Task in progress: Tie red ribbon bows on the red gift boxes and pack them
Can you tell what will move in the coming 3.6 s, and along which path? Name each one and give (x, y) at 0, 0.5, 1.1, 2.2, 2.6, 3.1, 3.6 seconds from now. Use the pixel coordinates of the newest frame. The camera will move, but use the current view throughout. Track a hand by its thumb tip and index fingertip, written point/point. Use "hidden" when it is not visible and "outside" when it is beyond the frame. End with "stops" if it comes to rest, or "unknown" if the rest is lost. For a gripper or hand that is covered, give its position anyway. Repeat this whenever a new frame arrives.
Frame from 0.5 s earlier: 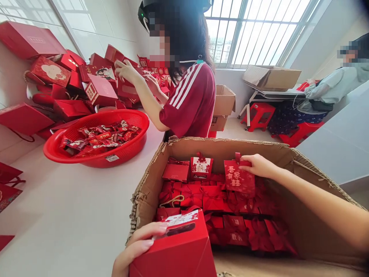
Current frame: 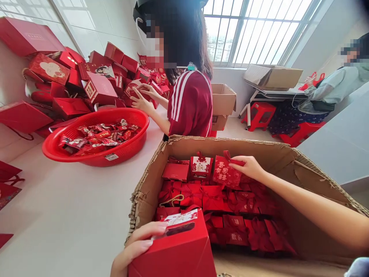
red gift box with floral print and gold characters: (227, 172) (203, 197) (212, 163) (205, 178) (202, 176) stops
right hand: (231, 164)/(229, 163) (208, 207)/(207, 182) (218, 165)/(220, 147) (205, 172)/(209, 167) (203, 170)/(206, 168) (204, 160)/(204, 159) (205, 167)/(207, 175)

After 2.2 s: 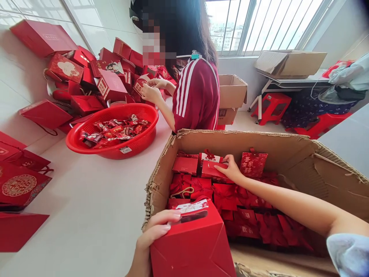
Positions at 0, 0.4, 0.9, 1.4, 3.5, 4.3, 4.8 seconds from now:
plain red gift box with white printed panel: (192, 241) (192, 242) (191, 242) (192, 242) (169, 192) (243, 158) (229, 166)
left hand: outside/(167, 234) outside/(168, 231) outside/(167, 231) outside/(167, 231) (156, 228)/(135, 188) (159, 202)/(124, 178) (101, 231)/(66, 216)
right hand: (214, 165)/(218, 160) (212, 163)/(215, 161) (212, 153)/(212, 153) (214, 160)/(216, 168) (223, 199)/(205, 138) (253, 164)/(244, 146) (238, 177)/(230, 160)

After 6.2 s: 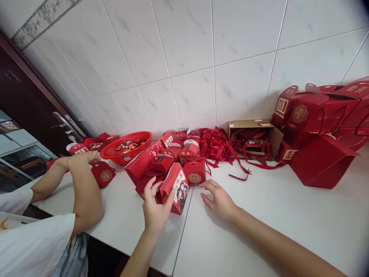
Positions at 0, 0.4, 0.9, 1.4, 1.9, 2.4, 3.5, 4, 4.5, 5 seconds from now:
red gift box with cartoon wedding couple: (175, 189) (210, 205) (228, 218) (218, 203) (219, 203) (219, 203) (218, 204) (223, 195) stops
dark red ribbon strap: hidden hidden hidden hidden hidden hidden (236, 159) (297, 127) (256, 237) (236, 251)
left hand: (173, 191)/(155, 179) (199, 203)/(192, 185) (217, 204)/(221, 205) (208, 193)/(211, 193) (208, 193)/(211, 193) (208, 193)/(211, 193) (208, 191)/(211, 191) (215, 177)/(219, 171) (235, 203)/(245, 206) (219, 219)/(229, 223)
right hand: (204, 195)/(199, 188) (220, 197)/(222, 174) (253, 167)/(248, 163) (253, 170)/(245, 165) (252, 170)/(246, 167) (253, 170)/(248, 167) (241, 171)/(246, 170) (279, 159)/(283, 155) (251, 205)/(254, 215) (237, 221)/(231, 235)

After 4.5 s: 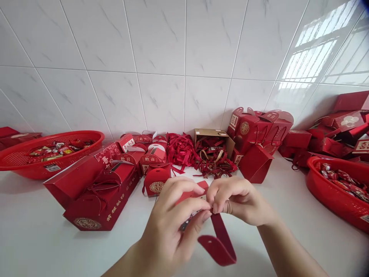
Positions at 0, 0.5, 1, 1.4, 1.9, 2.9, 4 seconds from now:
red gift box with cartoon wedding couple: (193, 197) (193, 197) (193, 197) (193, 197) (195, 220) (199, 228) (214, 223)
dark red ribbon strap: (221, 242) (203, 266) outside outside (185, 237) (176, 212) (197, 243)
left hand: (202, 211)/(211, 212) (186, 233)/(196, 235) (181, 264)/(185, 272) (179, 217)/(163, 186) (190, 209)/(193, 208) (193, 217)/(197, 213) (194, 231)/(189, 216)
right hand: (217, 209)/(219, 219) (204, 230)/(198, 249) (192, 272)/outside (206, 240)/(202, 251) (203, 211)/(199, 213) (204, 213)/(212, 197) (217, 230)/(226, 229)

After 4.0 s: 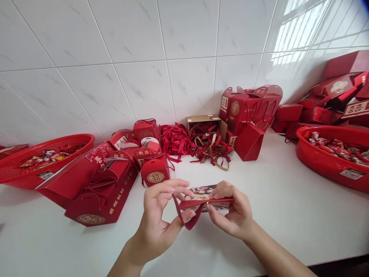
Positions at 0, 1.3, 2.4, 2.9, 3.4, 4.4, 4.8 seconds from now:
red gift box with cartoon wedding couple: (205, 200) (207, 195) (205, 197) (207, 197) (201, 203) (200, 209) (226, 209)
dark red ribbon strap: (189, 219) (186, 236) (190, 213) (197, 226) (191, 234) (193, 215) (222, 186)
left hand: (187, 209)/(177, 196) (178, 213)/(153, 208) (184, 205)/(186, 205) (192, 219)/(198, 218) (186, 228)/(197, 221) (195, 218)/(182, 184) (205, 216)/(182, 186)
right hand: (209, 206)/(216, 203) (212, 205)/(217, 203) (209, 208)/(213, 206) (210, 208)/(215, 208) (205, 216)/(213, 221) (203, 210)/(216, 212) (231, 197)/(231, 198)

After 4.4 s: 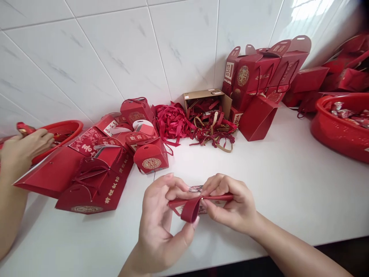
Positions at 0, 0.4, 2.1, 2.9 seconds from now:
red gift box with cartoon wedding couple: (199, 202) (231, 199) hidden hidden
dark red ribbon strap: (191, 210) (226, 173) hidden hidden
left hand: (193, 212)/(174, 176) (205, 206)/(177, 175) (202, 226)/(204, 206) (159, 160)/(160, 147)
right hand: (203, 201)/(218, 204) (237, 184)/(238, 187) unknown

